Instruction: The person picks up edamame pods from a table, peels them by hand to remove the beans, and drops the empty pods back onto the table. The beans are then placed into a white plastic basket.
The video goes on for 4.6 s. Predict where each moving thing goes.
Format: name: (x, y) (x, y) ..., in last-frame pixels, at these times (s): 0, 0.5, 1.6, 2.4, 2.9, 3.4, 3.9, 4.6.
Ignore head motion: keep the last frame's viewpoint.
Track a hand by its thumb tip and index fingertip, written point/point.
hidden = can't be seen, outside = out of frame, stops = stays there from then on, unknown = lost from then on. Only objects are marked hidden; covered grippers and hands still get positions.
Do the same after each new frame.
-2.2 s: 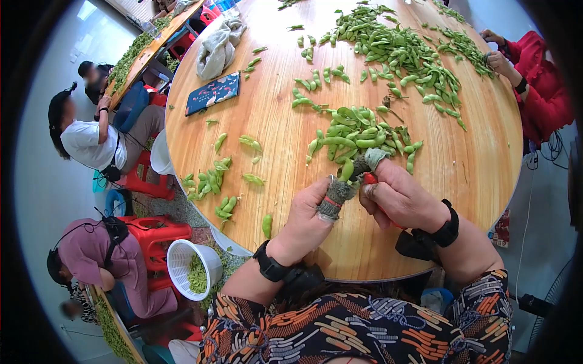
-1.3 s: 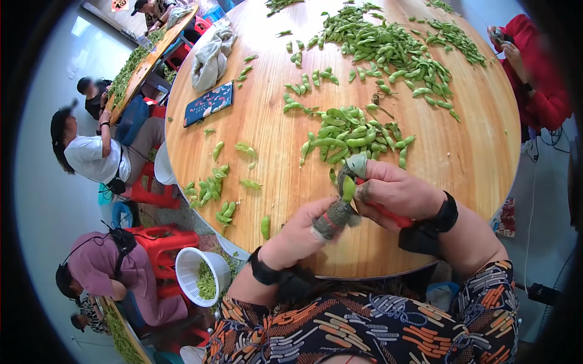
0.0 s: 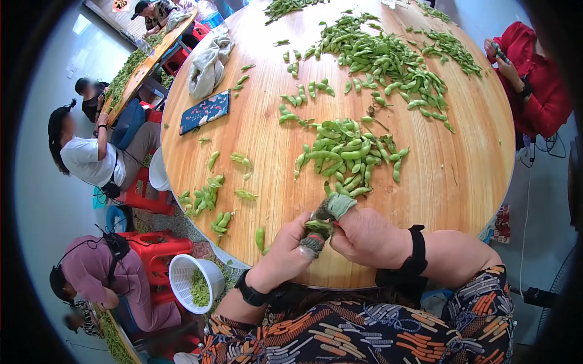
red-handled small knife: hidden hidden (370, 208) (378, 228) (380, 230) (382, 231) (362, 204) (377, 229)
green edamame pod: (318, 225) (291, 269) stops
green edamame pod: hidden hidden (332, 187) (341, 207) (340, 207) (339, 207) (337, 196) (339, 194)
left hand: (323, 234)/(329, 222) (293, 196)/(312, 194) (334, 206)/(336, 199) (331, 219)/(340, 223) (343, 224)/(341, 223) (334, 224)/(343, 225) (336, 214)/(335, 207) (340, 219)/(338, 212)
right hand: (332, 230)/(331, 215) (350, 197)/(347, 182) (357, 191)/(345, 192) (354, 211)/(335, 207) (351, 221)/(351, 210) (352, 206)/(355, 215) (348, 200)/(352, 207) (348, 197)/(350, 209)

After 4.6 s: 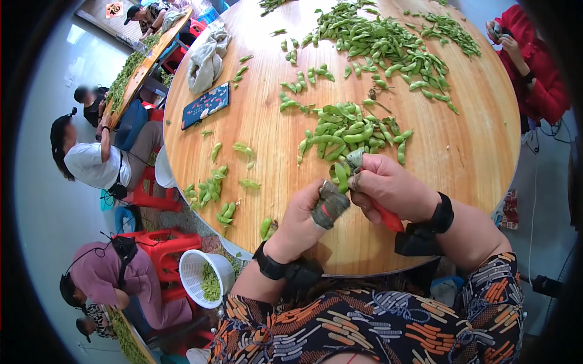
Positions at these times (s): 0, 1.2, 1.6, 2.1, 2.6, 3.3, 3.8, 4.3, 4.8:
red-handled small knife: (383, 212) (374, 217) (356, 184) hidden hidden (372, 183) (366, 174) (362, 181) (379, 190)
green edamame pod: (342, 177) (350, 211) (336, 193) (351, 244) stops
green edamame pod: hidden hidden hidden (359, 176) (350, 169) (341, 184) (340, 177) (344, 183) (351, 182)
left hand: (345, 203)/(343, 195) (337, 211)/(339, 206) (281, 176)/(301, 186) (266, 170)/(292, 164) (298, 174)/(314, 163) (352, 205)/(354, 193) (341, 198)/(343, 194) (341, 200)/(341, 196) (340, 207)/(334, 205)
right hand: (352, 180)/(354, 192) (342, 194)/(346, 203) (336, 192)/(340, 190) (346, 213)/(348, 205) (361, 169)/(352, 157) (346, 181)/(348, 182) (365, 176)/(356, 179) (365, 186)/(349, 188) (356, 182)/(350, 179)

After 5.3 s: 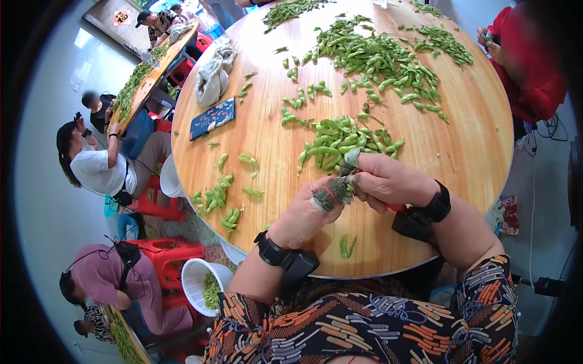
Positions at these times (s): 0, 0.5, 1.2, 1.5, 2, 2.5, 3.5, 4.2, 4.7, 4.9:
red-handled small knife: (386, 201) (381, 205) (375, 187) (372, 180) (367, 167) (373, 183) (375, 197) (356, 184) stops
green edamame pod: (349, 187) (341, 178) (342, 177) (338, 199) (329, 240) stops
green edamame pod: hidden hidden hidden hidden (333, 174) (336, 168) (347, 186) (345, 192) (338, 193) (333, 190)
left hand: (344, 192)/(351, 193) (346, 199)/(353, 194) (295, 168)/(310, 167) (287, 161)/(305, 159) (328, 178)/(342, 193) (340, 188)/(344, 184) (342, 208)/(346, 208) (343, 207)/(350, 208) (350, 201)/(355, 201) (345, 199)/(354, 195)
right hand: (356, 180)/(355, 188) (353, 176)/(355, 187) (349, 175)/(349, 177) (349, 187)/(347, 178) (348, 165)/(345, 152) (361, 164)/(347, 161) (356, 179)/(346, 183) (355, 187)/(359, 194) (357, 194)/(350, 191) (353, 195)/(342, 186)

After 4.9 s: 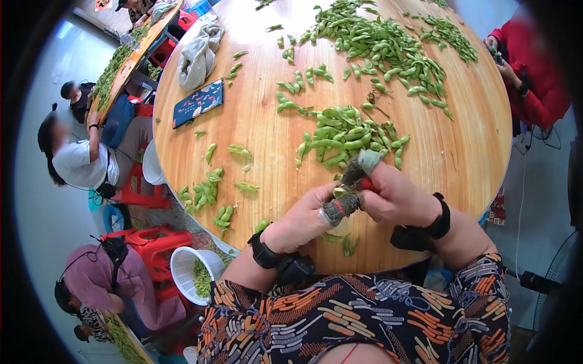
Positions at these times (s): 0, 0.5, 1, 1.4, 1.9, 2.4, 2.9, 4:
green edamame pod: (341, 191) (348, 172) (321, 234) stops
left hand: (357, 204)/(363, 197) (320, 176)/(332, 183) (278, 154)/(294, 156) (315, 172)/(324, 166) (337, 193)/(340, 188) (338, 199)/(329, 191) (338, 200)/(339, 195) (349, 201)/(355, 197)
right hand: (362, 197)/(351, 187) (362, 181)/(353, 161) (333, 169)/(328, 162) (336, 154)/(331, 141) (358, 173)/(343, 171) (358, 191)/(353, 181) (351, 189)/(340, 181) (352, 192)/(347, 188)

